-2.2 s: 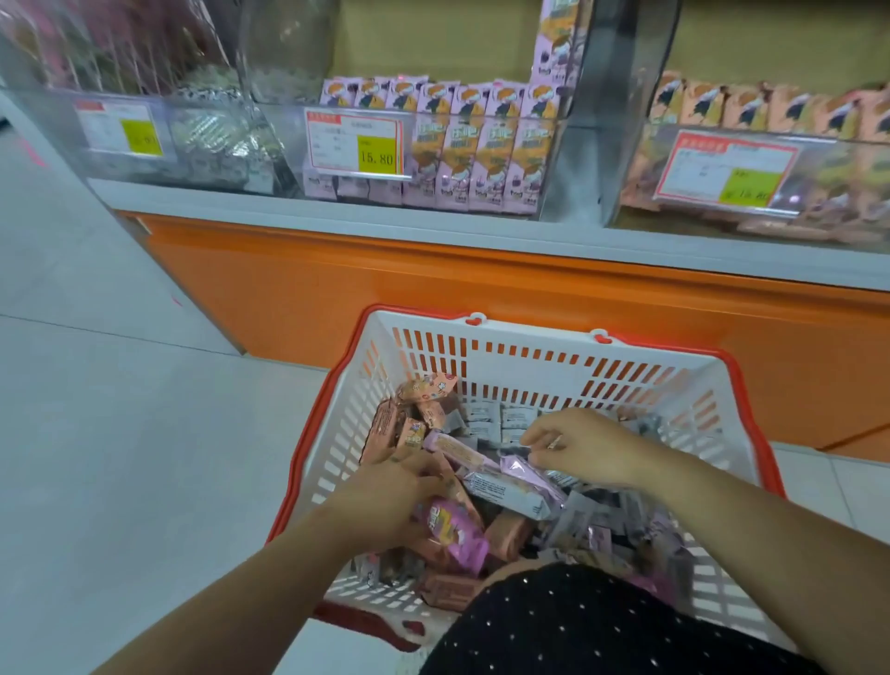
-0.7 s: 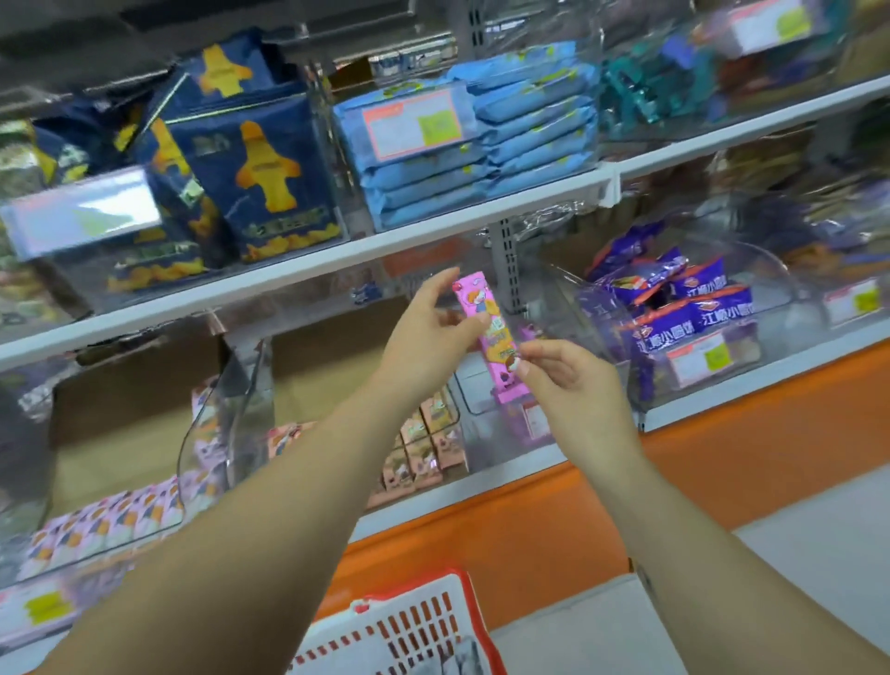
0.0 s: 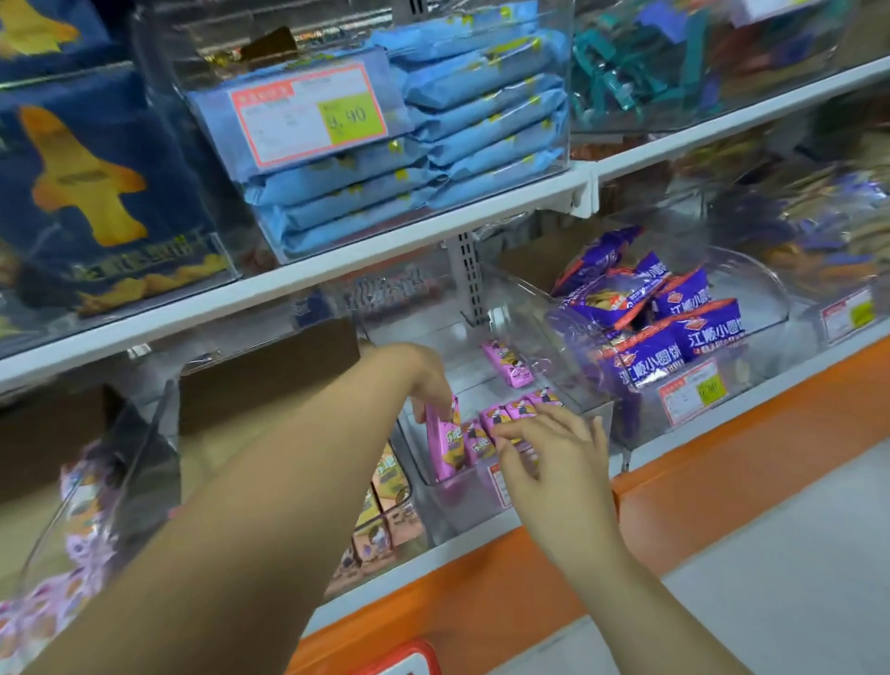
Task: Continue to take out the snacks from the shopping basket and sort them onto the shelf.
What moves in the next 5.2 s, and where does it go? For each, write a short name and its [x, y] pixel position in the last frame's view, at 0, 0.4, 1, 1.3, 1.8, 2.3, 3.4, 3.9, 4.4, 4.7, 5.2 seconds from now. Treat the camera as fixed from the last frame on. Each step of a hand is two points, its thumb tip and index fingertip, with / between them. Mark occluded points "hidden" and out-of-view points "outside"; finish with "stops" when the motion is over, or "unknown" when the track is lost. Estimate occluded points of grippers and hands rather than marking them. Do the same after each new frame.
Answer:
bright pink snack bar: [444, 441] [449, 459] [449, 459] [449, 459] hidden hidden hidden hidden hidden hidden hidden
left hand: [450, 413]/[428, 418] [425, 439]/[409, 407] [448, 434]/[449, 407] [411, 429]/[434, 408] outside outside outside unknown
right hand: [500, 437]/[486, 435] [501, 437]/[487, 446] [498, 442]/[485, 442] [416, 543]/[406, 541] outside outside outside unknown

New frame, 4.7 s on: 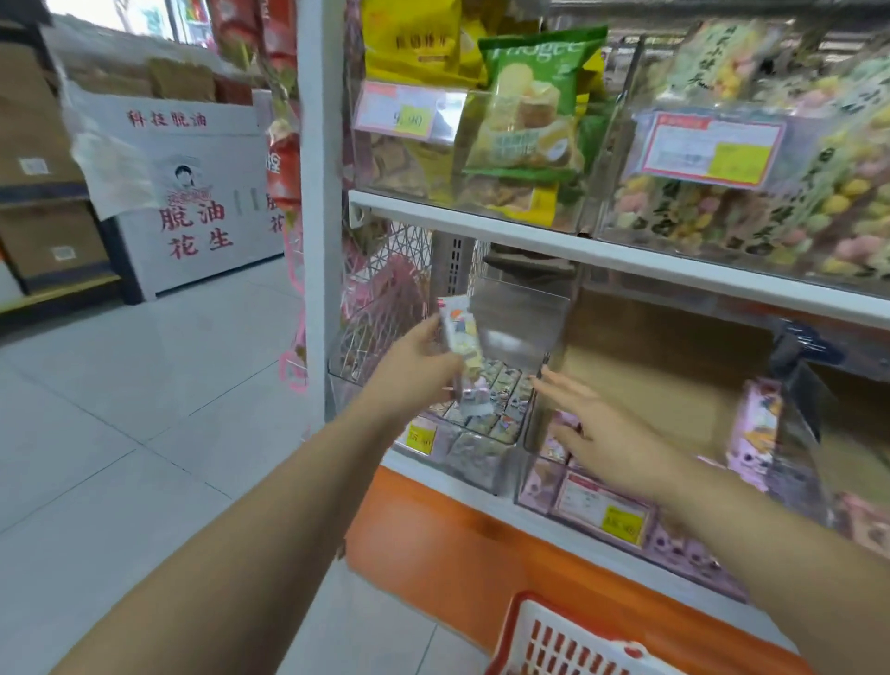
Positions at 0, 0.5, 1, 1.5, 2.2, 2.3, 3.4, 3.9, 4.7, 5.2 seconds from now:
white and yellow snack bar: outside outside outside outside outside outside [444, 387] hidden hidden hidden
left hand: [460, 366]/[463, 312] [490, 423]/[489, 422] [486, 411]/[500, 390] outside/[516, 672] outside outside [453, 416]/[438, 384] [483, 410]/[477, 406] [481, 554]/[500, 526] outside/[496, 634]
right hand: [547, 421]/[522, 372] [555, 441]/[524, 378] [556, 448]/[529, 379] outside outside outside [555, 496]/[542, 435] [548, 520]/[542, 432] [622, 631]/[595, 602] outside

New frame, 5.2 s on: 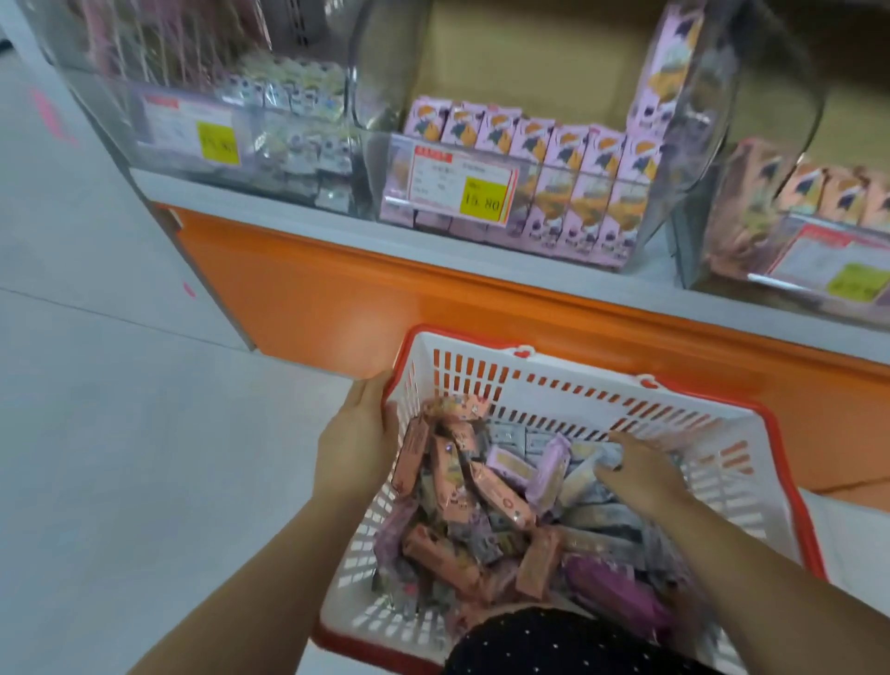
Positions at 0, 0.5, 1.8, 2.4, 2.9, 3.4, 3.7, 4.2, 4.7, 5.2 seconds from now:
white and yellow snack bar: [587, 475] [575, 479] [372, 317] outside outside hidden hidden hidden hidden hidden
white and yellow snack bar: hidden hidden hidden hidden hidden hidden hidden hidden [578, 498] [585, 476]
left hand: [386, 398]/[387, 363] [388, 397]/[387, 364] [336, 303]/[289, 245] [156, 22]/outside [262, 68]/[242, 26] [251, 89]/[281, 97] [320, 205]/[353, 177] [405, 417]/[421, 388] stops
right hand: [595, 463]/[607, 429] [570, 476]/[583, 479] [439, 358]/[466, 332] [373, 168]/[381, 77] [389, 204]/[381, 90] [390, 206]/[379, 82] [456, 272]/[432, 252] [574, 446]/[562, 440] [585, 500]/[590, 491] [597, 464]/[605, 470]

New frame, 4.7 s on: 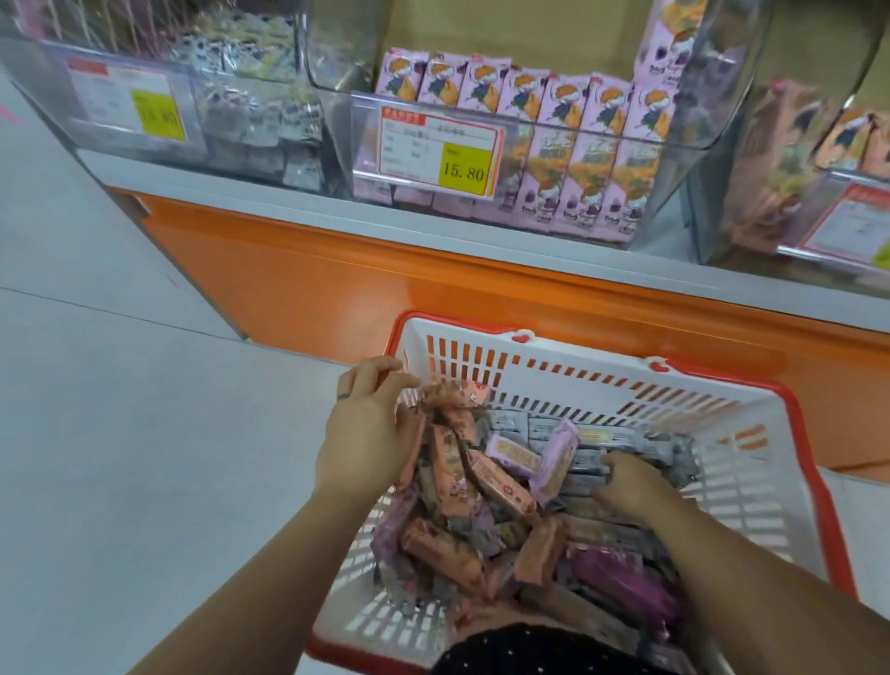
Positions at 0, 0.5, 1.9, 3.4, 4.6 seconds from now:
white and yellow snack bar: [584, 484] [591, 464] outside hidden hidden
left hand: [401, 406]/[415, 381] [403, 406]/[416, 383] outside [342, 329]/[364, 300] [372, 411]/[395, 386]
right hand: [591, 487]/[597, 477] [603, 451]/[612, 457] [330, 131]/[350, 43] [520, 329]/[501, 317] [612, 467]/[591, 449]

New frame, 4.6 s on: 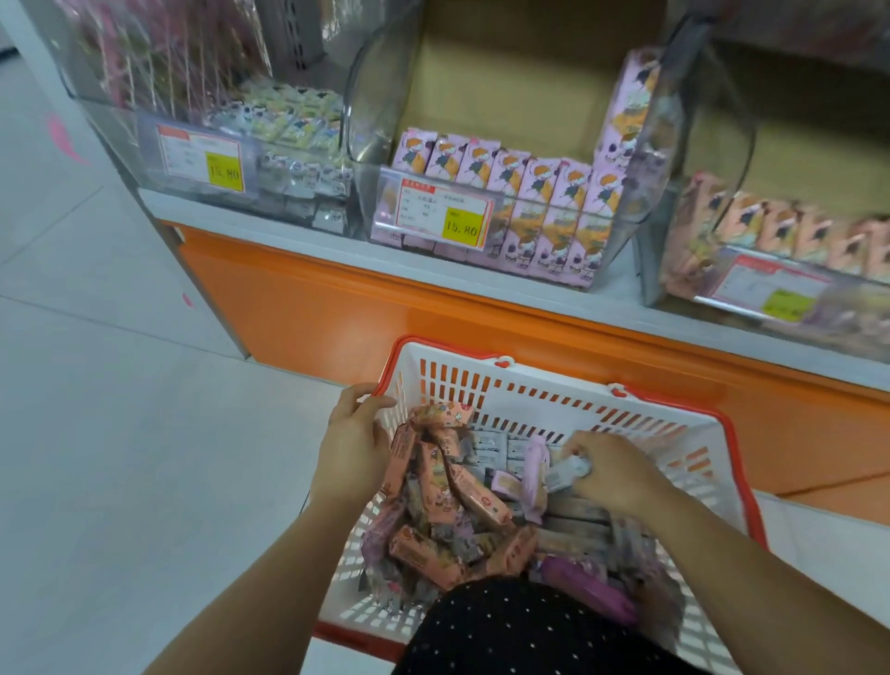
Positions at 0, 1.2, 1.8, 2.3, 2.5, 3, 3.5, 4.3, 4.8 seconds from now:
white and yellow snack bar: [566, 473] [166, 174] [231, 101] hidden hidden hidden hidden hidden hidden
white and yellow snack bar: hidden hidden hidden hidden hidden [478, 443] [486, 446] [478, 451] [369, 327]
left hand: [370, 422]/[391, 401] [154, 170]/[155, 180] [197, 106]/[178, 79] [202, 131]/[212, 142] [202, 107]/[225, 111] [366, 394]/[384, 373] [377, 402]/[386, 395] [376, 399]/[382, 396] [325, 352]/[350, 348]
right hand: [577, 478]/[559, 462] [306, 240]/[319, 126] [333, 256]/[331, 121] [333, 254]/[328, 116] [330, 243]/[328, 110] [522, 410]/[509, 405] [494, 461]/[482, 440] [498, 442]/[485, 438] [443, 326]/[430, 338]

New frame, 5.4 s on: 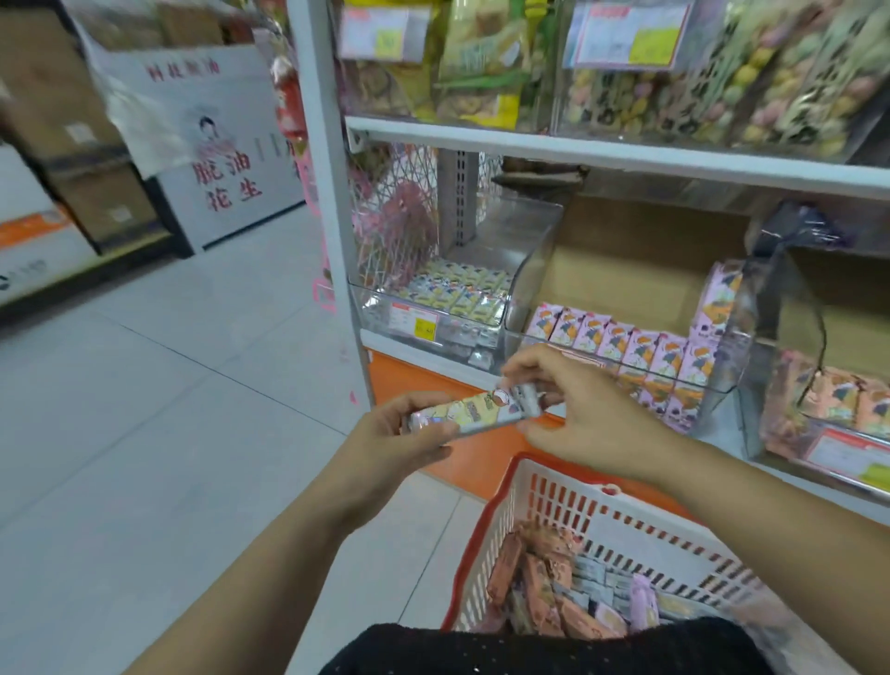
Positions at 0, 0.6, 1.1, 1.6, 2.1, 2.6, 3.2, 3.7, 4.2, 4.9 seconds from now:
white and yellow snack bar: [473, 412] [443, 364] [410, 242] hidden hidden hidden hidden hidden hidden hidden
white and yellow snack bar: hidden hidden hidden hidden hidden hidden [586, 589] [572, 589] [583, 520] [467, 440]
left hand: [458, 425]/[458, 404] [439, 355]/[430, 356] [407, 248]/[395, 242] [397, 287]/[403, 283] [401, 284]/[411, 282] [495, 484]/[508, 464] [499, 503]/[509, 482] [501, 502]/[511, 480] [538, 494]/[550, 479] [434, 434]/[457, 438]
right hand: [517, 422]/[501, 383] [509, 400]/[501, 373] [502, 326]/[498, 269] [505, 332]/[498, 273] [505, 330]/[498, 272] [591, 502]/[577, 493] [590, 592]/[582, 579] [589, 582]/[583, 575] [606, 488]/[597, 487] [496, 402]/[503, 389]

